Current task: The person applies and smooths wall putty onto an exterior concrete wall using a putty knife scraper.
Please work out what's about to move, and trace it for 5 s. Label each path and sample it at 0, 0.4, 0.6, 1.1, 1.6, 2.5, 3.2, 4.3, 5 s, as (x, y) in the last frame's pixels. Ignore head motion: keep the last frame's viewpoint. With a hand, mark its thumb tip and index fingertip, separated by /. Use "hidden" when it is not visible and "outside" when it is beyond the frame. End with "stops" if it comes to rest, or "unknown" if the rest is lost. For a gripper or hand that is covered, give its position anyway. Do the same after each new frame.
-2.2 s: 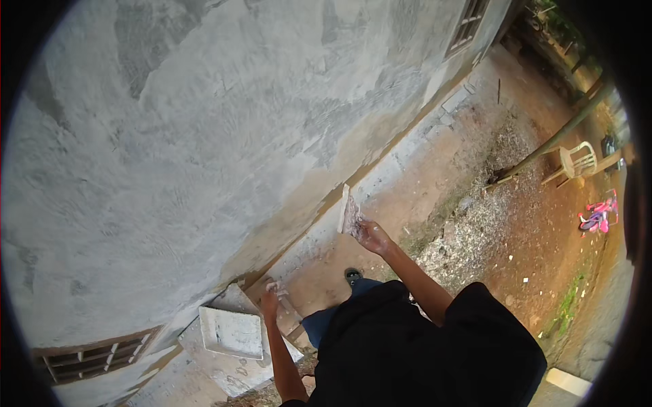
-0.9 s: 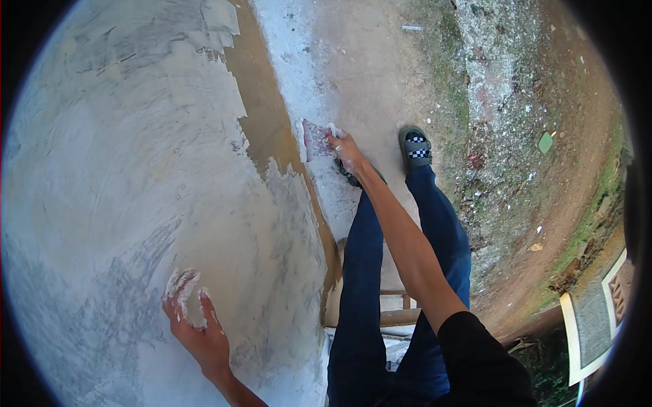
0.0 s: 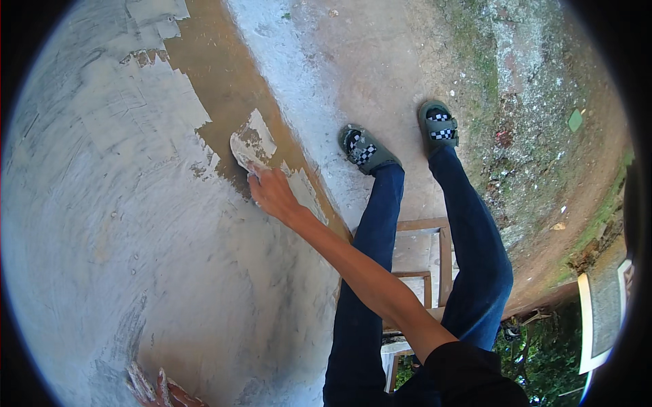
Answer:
putty-covered wide scraper: (247, 156) (288, 123) (262, 134) (277, 136) (274, 145) (270, 140) (277, 143) (226, 176) (252, 191)
left hand: (163, 386)/(153, 373) (166, 381)/(161, 369) (167, 381)/(159, 369) (172, 383)/(163, 369) (169, 387)/(162, 373) (172, 391)/(164, 372) (169, 388)/(162, 370) (171, 391)/(163, 371) (171, 387)/(168, 370)
right hand: (251, 178)/(250, 168) (295, 126)/(293, 120) (269, 143)/(267, 136) (282, 145)/(281, 140) (277, 161)/(275, 158) (282, 136)/(282, 127) (283, 157)/(282, 149) (246, 203)/(239, 189) (256, 215)/(256, 211)

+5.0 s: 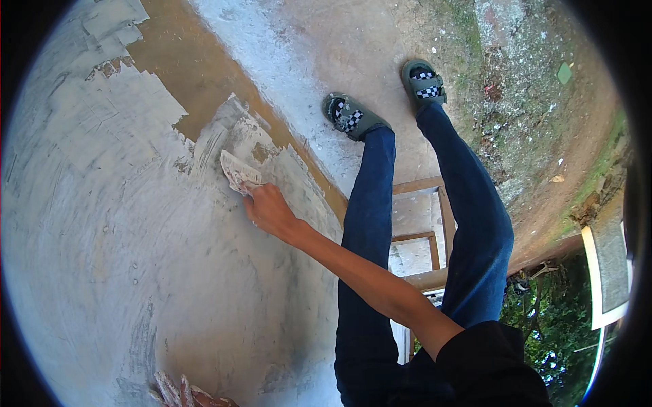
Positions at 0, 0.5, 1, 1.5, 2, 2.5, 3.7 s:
putty-covered wide scraper: (240, 175) (255, 137) (269, 119) (253, 140) (218, 208) (234, 129) (257, 111)
right hand: (249, 198)/(248, 194) (265, 155)/(265, 152) (277, 140)/(279, 138) (264, 147)/(263, 147) (228, 239)/(225, 230) (237, 146)/(240, 147) (265, 109)/(263, 107)

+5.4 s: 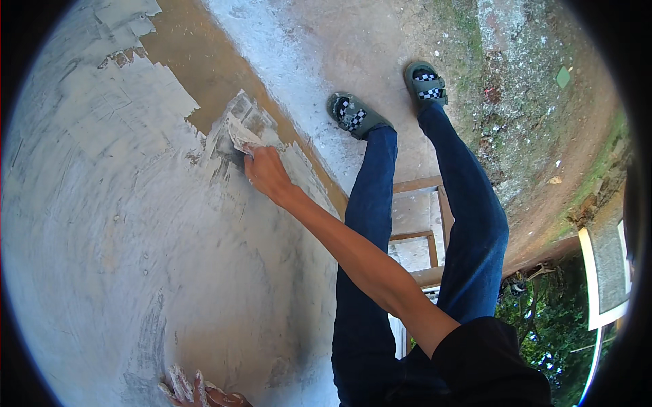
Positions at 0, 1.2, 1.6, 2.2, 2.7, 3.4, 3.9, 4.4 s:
putty-covered wide scraper: (242, 137) (241, 138) (235, 135) (241, 153) (271, 113) (242, 143) (220, 185) (231, 192)
right hand: (249, 158)/(245, 150) (253, 151)/(246, 140) (250, 146)/(245, 140) (256, 158)/(249, 147) (271, 131)/(266, 125) (263, 147)/(257, 142) (244, 187)/(234, 175) (258, 196)/(246, 187)

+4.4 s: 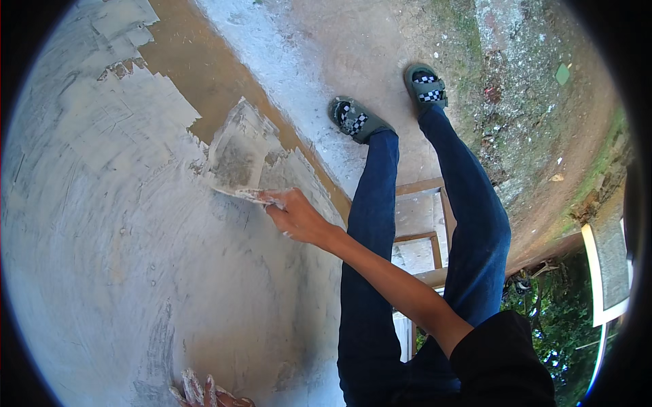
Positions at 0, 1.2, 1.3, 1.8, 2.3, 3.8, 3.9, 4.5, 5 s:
putty-covered wide scraper: (244, 193) (285, 118) (289, 100) (256, 155) (262, 179) (264, 211) (265, 216) (257, 211) (244, 91)
right hand: (273, 197)/(260, 188) (295, 133)/(288, 126) (297, 111)/(292, 105) (281, 158)/(270, 153) (286, 181)/(279, 175) (283, 223)/(274, 210) (284, 220)/(274, 207) (273, 219)/(264, 211) (253, 104)/(251, 97)

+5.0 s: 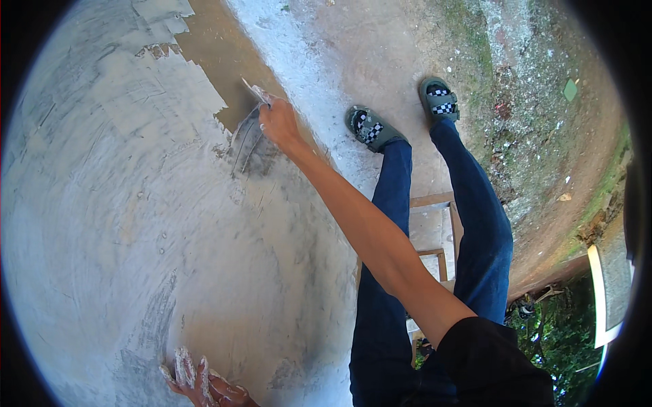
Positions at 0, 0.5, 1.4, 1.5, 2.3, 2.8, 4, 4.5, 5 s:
putty-covered wide scraper: (259, 94) (233, 142) (263, 87) (266, 81) (215, 160) (235, 138) (206, 178) (225, 191) (220, 167)
left hand: (208, 377)/(200, 359) (210, 376)/(203, 358) (220, 375)/(214, 359) (221, 375)/(217, 359) (225, 379)/(216, 361) (222, 376)/(217, 360) (223, 383)/(215, 363) (212, 375)/(216, 359) (212, 377)/(216, 361)
right hand: (266, 106)/(265, 100) (252, 141)/(248, 140) (276, 89)/(270, 92) (272, 88)/(271, 93) (224, 175)/(226, 166) (248, 153)/(250, 146) (227, 175)/(226, 163) (241, 201)/(237, 187) (234, 180)/(235, 169)

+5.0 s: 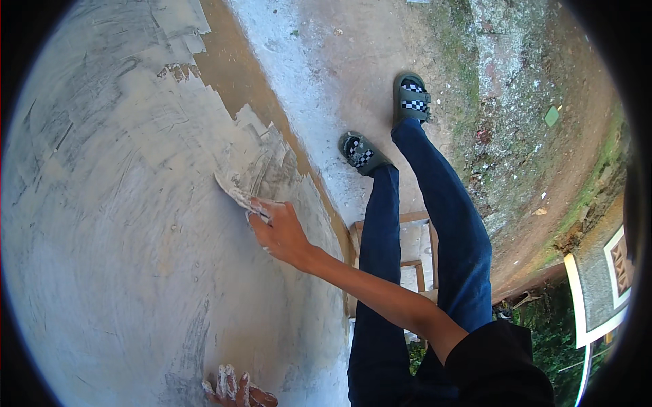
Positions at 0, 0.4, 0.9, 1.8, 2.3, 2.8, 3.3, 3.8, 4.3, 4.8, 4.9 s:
putty-covered wide scraper: (239, 195) (290, 123) (291, 117) (257, 232) (237, 171) (247, 187) (259, 167) (249, 202) (258, 217) (272, 200) (288, 147)
left hand: (245, 386)/(244, 372) (246, 381)/(248, 368) (253, 386)/(244, 369) (246, 385)/(245, 371) (253, 392)/(239, 373) stops
right hand: (254, 209)/(252, 197) (293, 135)/(293, 127) (295, 135)/(290, 127) (278, 229)/(273, 215) (254, 188)/(251, 175) (257, 216)/(251, 204) (274, 190)/(270, 179) (258, 226)/(251, 214) (271, 235)/(264, 224) (286, 209)/(283, 198) (283, 159)/(282, 151)

